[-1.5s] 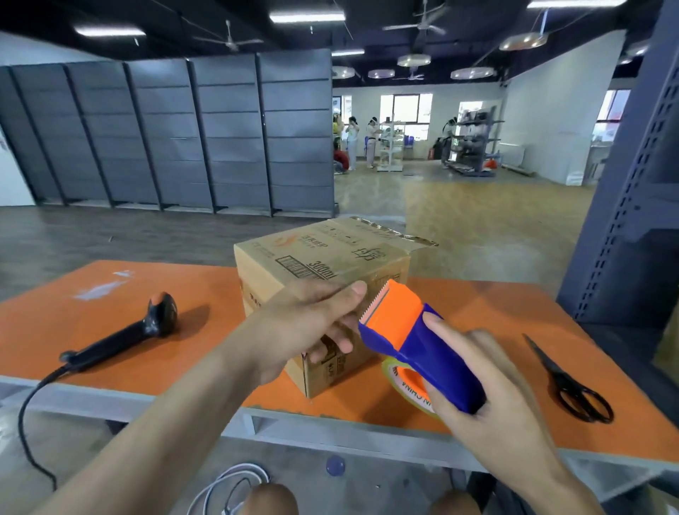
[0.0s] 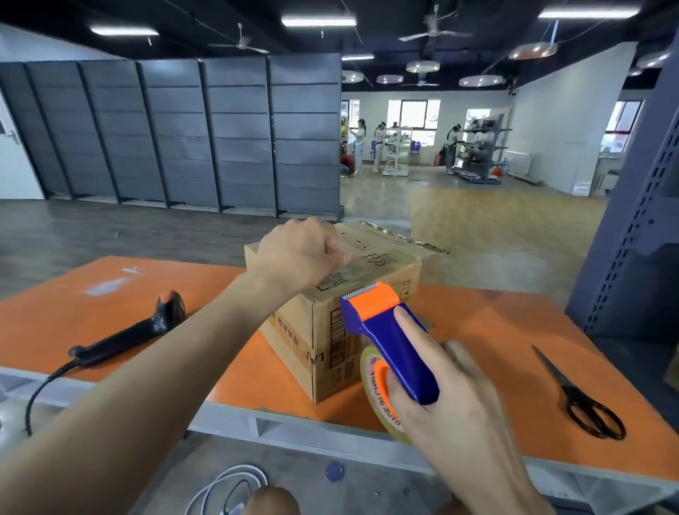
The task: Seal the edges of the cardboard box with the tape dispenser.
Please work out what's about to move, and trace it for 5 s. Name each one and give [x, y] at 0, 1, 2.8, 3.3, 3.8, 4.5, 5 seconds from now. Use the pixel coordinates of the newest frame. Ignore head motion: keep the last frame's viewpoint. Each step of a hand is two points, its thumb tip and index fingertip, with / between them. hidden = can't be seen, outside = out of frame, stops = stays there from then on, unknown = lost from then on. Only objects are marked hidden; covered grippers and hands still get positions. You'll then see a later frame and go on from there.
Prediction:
blue and orange tape dispenser with tape roll: [390, 350] [379, 356] hidden [420, 375] [433, 353] [433, 388] [407, 366]
left hand: [352, 252]/[329, 261] [332, 258]/[308, 249] [359, 294]/[353, 262] [368, 296]/[354, 265] [363, 261]/[374, 252] [376, 335]/[384, 352] [322, 273]/[335, 284]
right hand: [382, 389]/[393, 309] [372, 395]/[386, 321] unknown

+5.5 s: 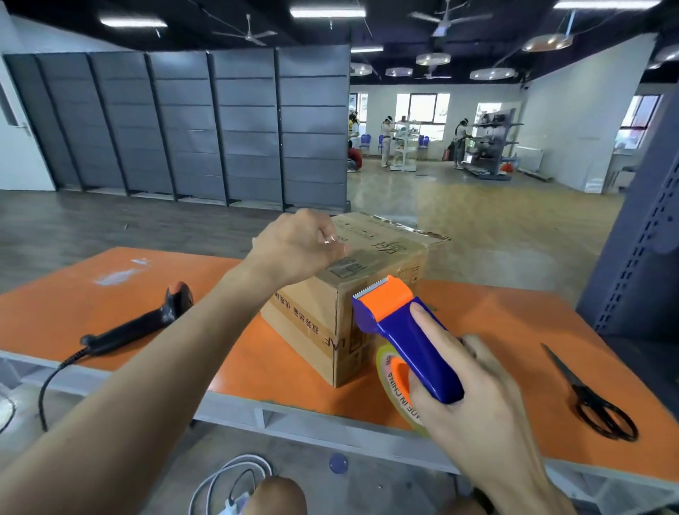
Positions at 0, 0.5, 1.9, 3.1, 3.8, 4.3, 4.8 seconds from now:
brown printed cardboard box: [342, 293] [342, 293] [342, 293] [342, 293] [342, 293] [342, 292] [360, 287]
blue and orange tape dispenser with tape roll: [405, 345] [401, 349] [398, 359] [420, 390] [461, 372] [475, 366] [468, 376]
left hand: [351, 245]/[333, 248] [350, 258]/[325, 253] [368, 270]/[351, 257] [380, 283]/[344, 262] [369, 316]/[347, 271] [367, 307]/[345, 273] [347, 280]/[355, 265]
right hand: [408, 379]/[416, 304] [397, 394]/[408, 318] [389, 397]/[408, 321] [433, 412]/[416, 315] unknown

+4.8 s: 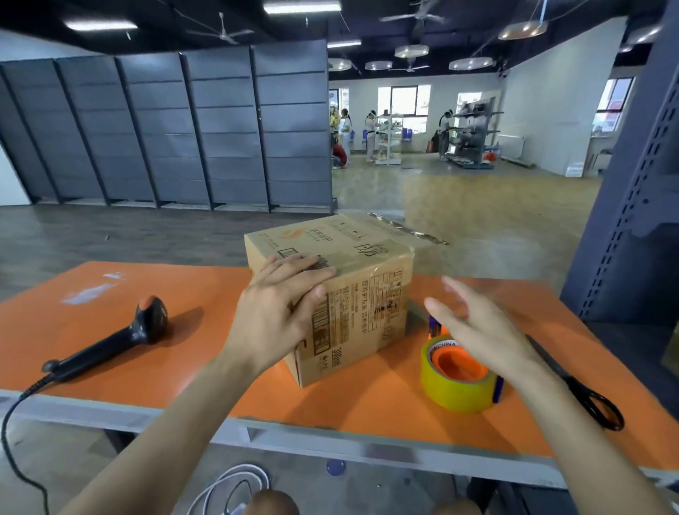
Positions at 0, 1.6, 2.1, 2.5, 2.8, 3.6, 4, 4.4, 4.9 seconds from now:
brown printed cardboard box: [331, 294] [289, 264] [297, 237] [319, 240] [326, 246] [294, 237] [338, 259] [325, 269] [331, 270]
left hand: [320, 286]/[329, 269] [227, 290]/[235, 264] unknown
right hand: [426, 302]/[438, 276] [369, 251]/[361, 219] [371, 261]/[396, 243] [381, 264]/[383, 260] [387, 267]/[388, 263] [326, 307]/[349, 254] [355, 289]/[345, 270] [339, 262]/[332, 225] [356, 269]/[371, 222]

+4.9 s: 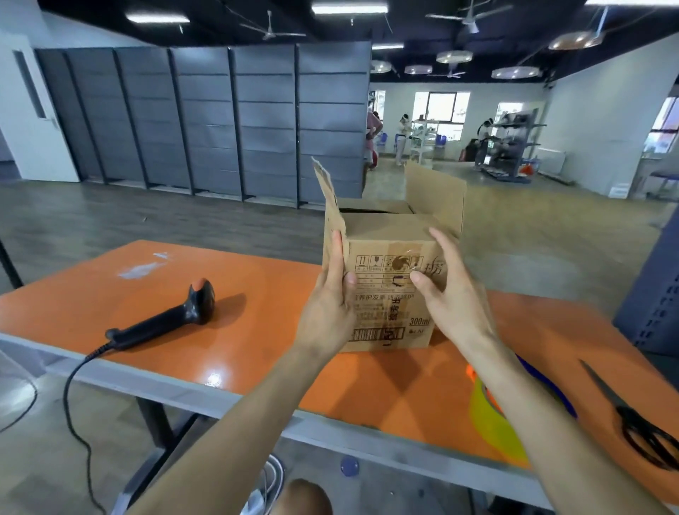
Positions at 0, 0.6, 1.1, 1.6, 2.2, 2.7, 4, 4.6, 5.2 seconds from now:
brown printed cardboard box: [389, 271] [397, 260] [375, 261] [355, 304] [366, 306] [359, 305] [359, 303] [365, 299] [367, 304]
left hand: [356, 270]/[338, 226] [369, 224]/[358, 185] [405, 236]/[407, 186] [414, 282]/[418, 249] [396, 286]/[387, 253] [362, 283]/[371, 260] [359, 286]/[364, 257] [376, 286]/[378, 253] [368, 290]/[369, 255]
right hand: [412, 272]/[433, 226] [443, 234]/[469, 191] [437, 255]/[459, 232] [415, 319]/[418, 335] [426, 293]/[420, 269] [420, 286]/[413, 268] [437, 279]/[426, 260] [422, 286]/[427, 241] [431, 288]/[425, 252]

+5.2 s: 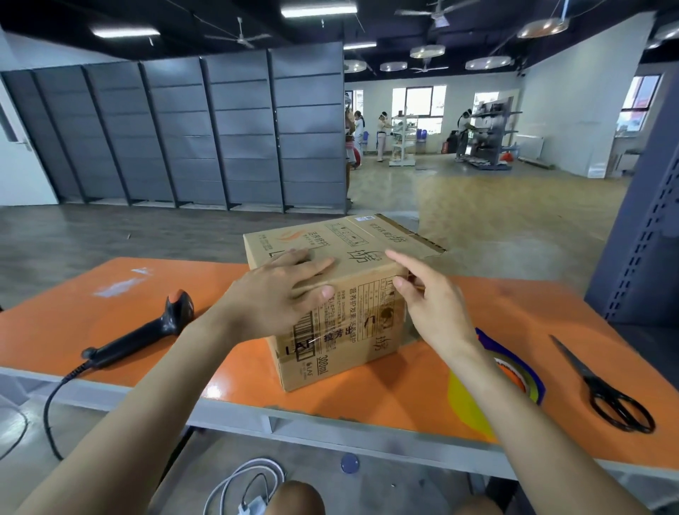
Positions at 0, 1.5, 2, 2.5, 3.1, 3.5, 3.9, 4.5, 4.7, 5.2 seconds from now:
blue and orange tape dispenser with tape roll: [499, 384] [496, 356] [486, 324] [468, 325] [467, 321] [474, 317] [454, 306] [452, 316] [444, 311] [442, 307]
left hand: [332, 286]/[334, 253] [432, 293]/[441, 331] [441, 278]/[448, 298] [429, 287]/[433, 297] [437, 277]/[438, 295] [406, 263]/[439, 290] [402, 251]/[412, 256] [396, 223]/[379, 235] [394, 219]/[375, 231] [391, 223]/[369, 236]
right hand: [398, 279]/[388, 245] [510, 357]/[493, 313] [501, 349]/[497, 293] [480, 352]/[478, 295] [479, 352]/[479, 294] [486, 349]/[487, 288] [460, 338]/[458, 261] [445, 349]/[453, 273] [447, 348]/[443, 266] [436, 340]/[442, 263]

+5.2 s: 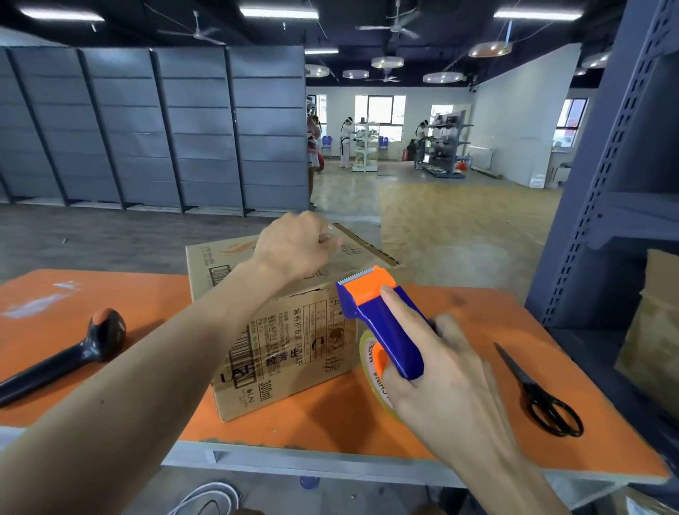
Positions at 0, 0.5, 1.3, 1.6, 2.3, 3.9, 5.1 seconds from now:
blue and orange tape dispenser with tape roll: [381, 332] [379, 343] [368, 352] [368, 353] [387, 373] [382, 382] [383, 374]
left hand: [340, 236]/[318, 250] [342, 247]/[320, 256] [331, 291]/[350, 264] [332, 290]/[349, 260] [328, 287]/[349, 264] [359, 281]/[347, 249] [356, 303]/[345, 257]
right hand: [379, 363]/[384, 284] [373, 374]/[382, 293] [364, 381]/[376, 307] [363, 381]/[379, 307] [375, 397]/[394, 324] [373, 394]/[378, 325] [370, 363]/[356, 334]

